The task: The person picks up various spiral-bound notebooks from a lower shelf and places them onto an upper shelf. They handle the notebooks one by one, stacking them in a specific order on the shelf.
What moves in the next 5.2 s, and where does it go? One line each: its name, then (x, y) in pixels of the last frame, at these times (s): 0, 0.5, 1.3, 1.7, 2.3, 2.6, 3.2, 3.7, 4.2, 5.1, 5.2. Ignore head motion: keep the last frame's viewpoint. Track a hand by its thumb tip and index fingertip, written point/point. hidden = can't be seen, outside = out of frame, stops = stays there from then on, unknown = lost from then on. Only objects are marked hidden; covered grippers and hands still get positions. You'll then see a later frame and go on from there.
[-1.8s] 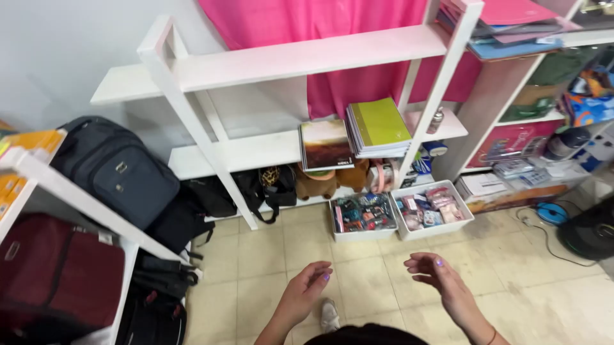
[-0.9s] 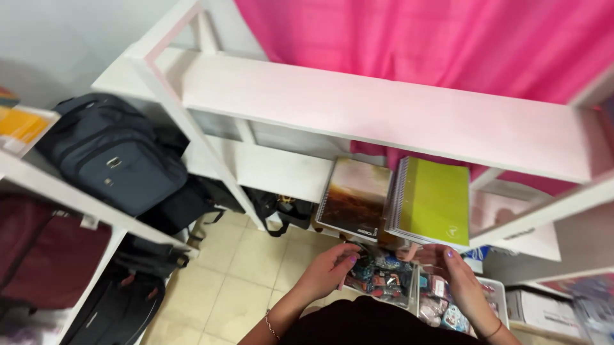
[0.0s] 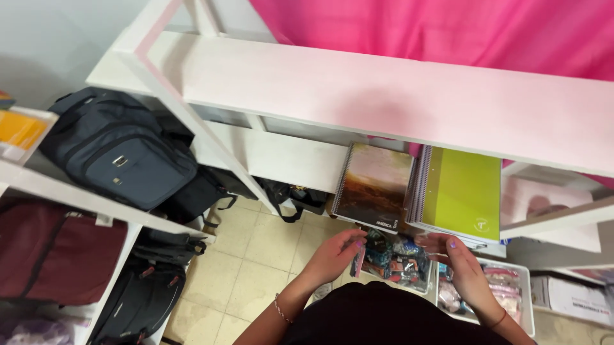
lime green spiral notebook bunched with a red one: (461, 192) (461, 192) (464, 199) (472, 197) (465, 193) (465, 193) (444, 194) (411, 196) (353, 194) (376, 179) (376, 179)
blue lake cover spiral notebook: hidden hidden hidden hidden hidden hidden hidden (458, 205) (458, 205) (445, 203) (456, 209)
left hand: (359, 242)/(367, 234) (429, 247)/(433, 249) (435, 218)/(414, 215) (435, 214)/(432, 216) (425, 210)/(416, 206) (424, 215)/(410, 205) (418, 210)/(401, 206) (387, 213)/(373, 209) (331, 215)/(322, 210) (395, 189)/(389, 203) (410, 202)/(410, 214)
right hand: (450, 240)/(426, 237) (490, 270)/(472, 266) (516, 276)/(498, 271) (517, 271)/(497, 268) (505, 269)/(488, 268) (477, 239)/(484, 235) (463, 232)/(480, 221) (429, 234)/(438, 224) (421, 237)/(432, 226) (467, 237)/(472, 234) (483, 258)/(485, 251)

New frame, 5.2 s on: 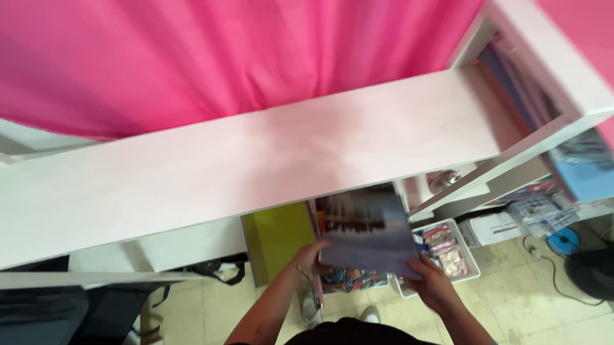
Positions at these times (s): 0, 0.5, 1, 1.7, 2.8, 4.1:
blue lake cover spiral notebook: (368, 229) (462, 283) (465, 267) (419, 158) (315, 152) (307, 155)
dark cabin cover spiral notebook: hidden (379, 231) (379, 231) (379, 231) (379, 231) (393, 215)
left hand: (328, 238)/(334, 247) (366, 312)/(355, 319) (369, 312)/(375, 289) (371, 229)/(374, 226) (267, 229)/(257, 209) (353, 228)/(345, 226)

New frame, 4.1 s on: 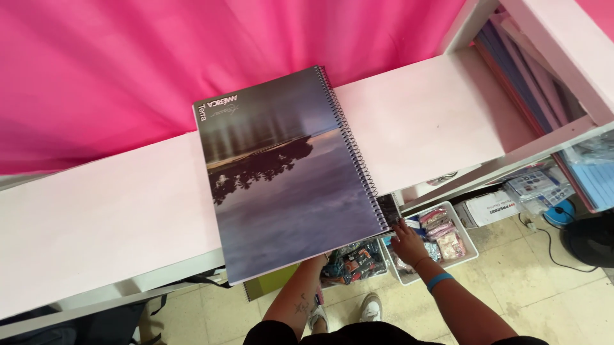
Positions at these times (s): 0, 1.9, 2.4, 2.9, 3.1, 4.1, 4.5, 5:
dark cabin cover spiral notebook: (387, 212) outside (250, 247) (278, 186) (275, 185) (288, 200) stops
night sky cover spiral notebook: hidden (360, 234) (360, 234) (360, 234) (360, 234) (360, 234) (372, 228) (363, 227)
right hand: (389, 238)/(390, 223) outside (345, 246)/(333, 200) (356, 182)/(356, 162) (360, 183)/(356, 165) (411, 241)/(406, 229) (394, 250)/(401, 229) (389, 233)/(390, 227)

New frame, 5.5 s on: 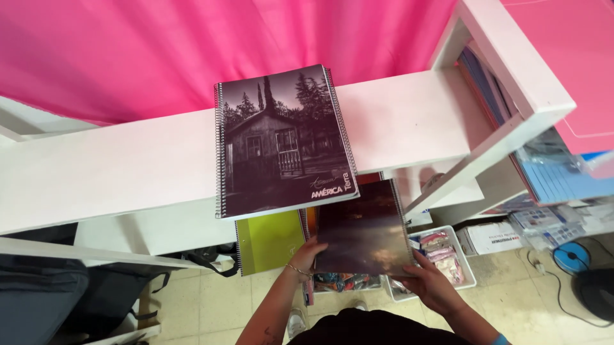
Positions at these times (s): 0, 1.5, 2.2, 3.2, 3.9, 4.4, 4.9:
night sky cover spiral notebook: (363, 230) (294, 137) (274, 147) (231, 154) stops
red sunset cover spiral notebook: (368, 178) (368, 178) (368, 178) (368, 178) (349, 231) (353, 218) (392, 289)
left hand: (329, 245)/(333, 236) (242, 169)/(238, 151) (217, 213)/(212, 194) (295, 244)/(298, 247) (316, 232)/(319, 227) (316, 226)/(310, 224) (292, 308)/(294, 308)
right hand: (405, 269)/(403, 248) (353, 160)/(369, 135) (338, 163)/(351, 139) (373, 232)/(373, 227) (371, 246)/(373, 238) (388, 226)/(379, 228) (446, 315)/(438, 315)

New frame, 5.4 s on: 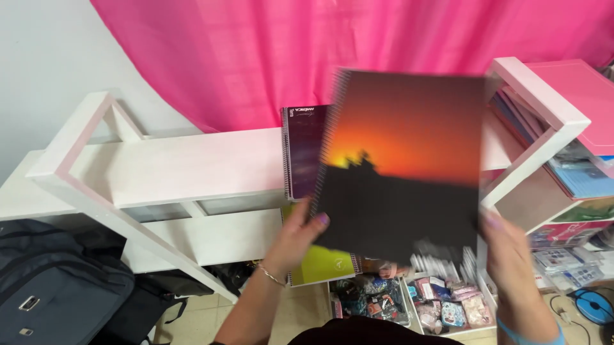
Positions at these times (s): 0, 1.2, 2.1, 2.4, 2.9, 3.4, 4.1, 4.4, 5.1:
red sunset cover spiral notebook: (403, 172) (334, 150) (334, 150) (334, 150) (334, 150) (334, 150) hidden hidden hidden
golden sun cover spiral notebook: (397, 223) (397, 223) (390, 241) (398, 231) (446, 261) (462, 236) (341, 146) stops
left hand: (327, 218)/(324, 193) (381, 254)/(377, 249) (376, 289)/(372, 288) (364, 260)/(362, 272) (393, 275)/(394, 264) (367, 248)/(380, 219) (304, 166)/(294, 152) (305, 188)/(286, 168) (331, 228)/(328, 216)
right hand: (488, 225)/(479, 222) (431, 223)/(426, 218) (416, 248)/(420, 254) (430, 242)/(429, 234) (518, 299)/(505, 278) unknown

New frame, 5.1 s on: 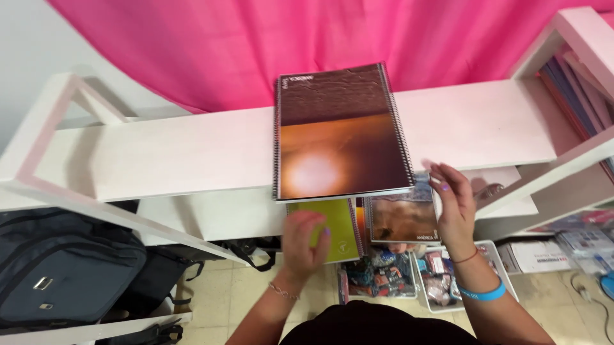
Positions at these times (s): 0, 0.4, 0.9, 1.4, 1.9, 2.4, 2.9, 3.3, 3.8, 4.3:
beach waves cover spiral notebook: (404, 213) (404, 213) (404, 227) (406, 221) (412, 227) (414, 222) (480, 256) (522, 208) (343, 128) (344, 131)
left hand: (328, 227)/(324, 214) (383, 244)/(382, 236) (393, 256)/(389, 253) (382, 260)/(380, 257) (376, 272)/(373, 268) (373, 274)/(369, 269) (408, 278)/(408, 259) (386, 248)/(389, 213) (292, 155)/(282, 139) (312, 178)/(300, 157)
right hand: (442, 183)/(441, 166) (443, 235)/(443, 234) (421, 247)/(429, 249) (426, 233)/(429, 245) (441, 250)/(445, 259) (440, 247)/(439, 242) (528, 317)/(525, 287) (574, 331)/(580, 295) (400, 163)/(406, 148) (434, 169)/(437, 157)

